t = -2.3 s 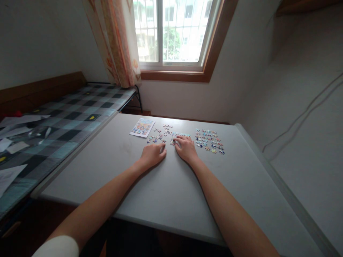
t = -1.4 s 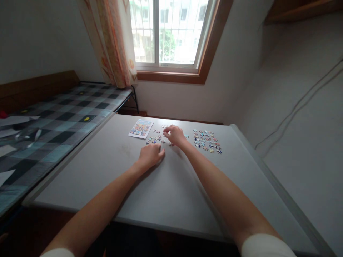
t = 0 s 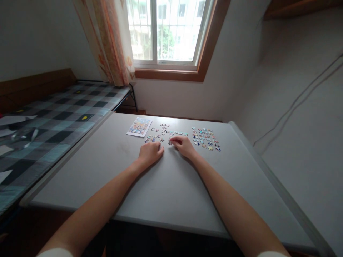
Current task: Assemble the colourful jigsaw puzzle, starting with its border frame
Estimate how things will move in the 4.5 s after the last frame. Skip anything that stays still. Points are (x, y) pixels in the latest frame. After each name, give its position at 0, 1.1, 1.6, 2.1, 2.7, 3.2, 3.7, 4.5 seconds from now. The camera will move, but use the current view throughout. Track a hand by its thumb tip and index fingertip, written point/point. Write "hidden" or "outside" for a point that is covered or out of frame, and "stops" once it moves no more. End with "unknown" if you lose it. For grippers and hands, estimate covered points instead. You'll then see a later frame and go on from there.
left hand: (163, 147)/(159, 150) (166, 151)/(167, 147) stops

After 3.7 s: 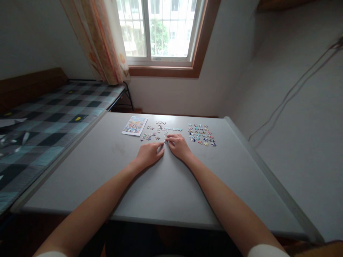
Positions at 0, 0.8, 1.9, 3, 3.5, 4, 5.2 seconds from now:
left hand: (163, 149)/(163, 144) (163, 149)/(164, 145) (163, 150)/(164, 145) (164, 150)/(164, 145) (164, 150)/(164, 145) (163, 150)/(164, 145) (148, 128)/(149, 125)

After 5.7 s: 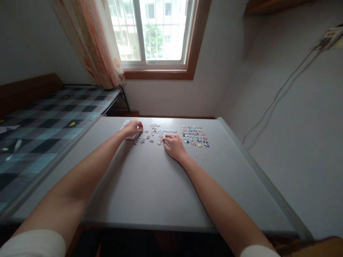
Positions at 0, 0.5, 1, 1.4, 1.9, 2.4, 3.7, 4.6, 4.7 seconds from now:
small colourful jigsaw piece: (141, 129) (154, 134) (157, 144) (157, 145) (157, 145) stops
left hand: (142, 131)/(142, 130) (157, 133)/(157, 133) (157, 145)/(158, 145) (155, 148)/(157, 146) (156, 148)/(158, 148) (156, 148)/(158, 148) (154, 148)/(154, 148) (156, 149)/(154, 151) (156, 149)/(154, 151)

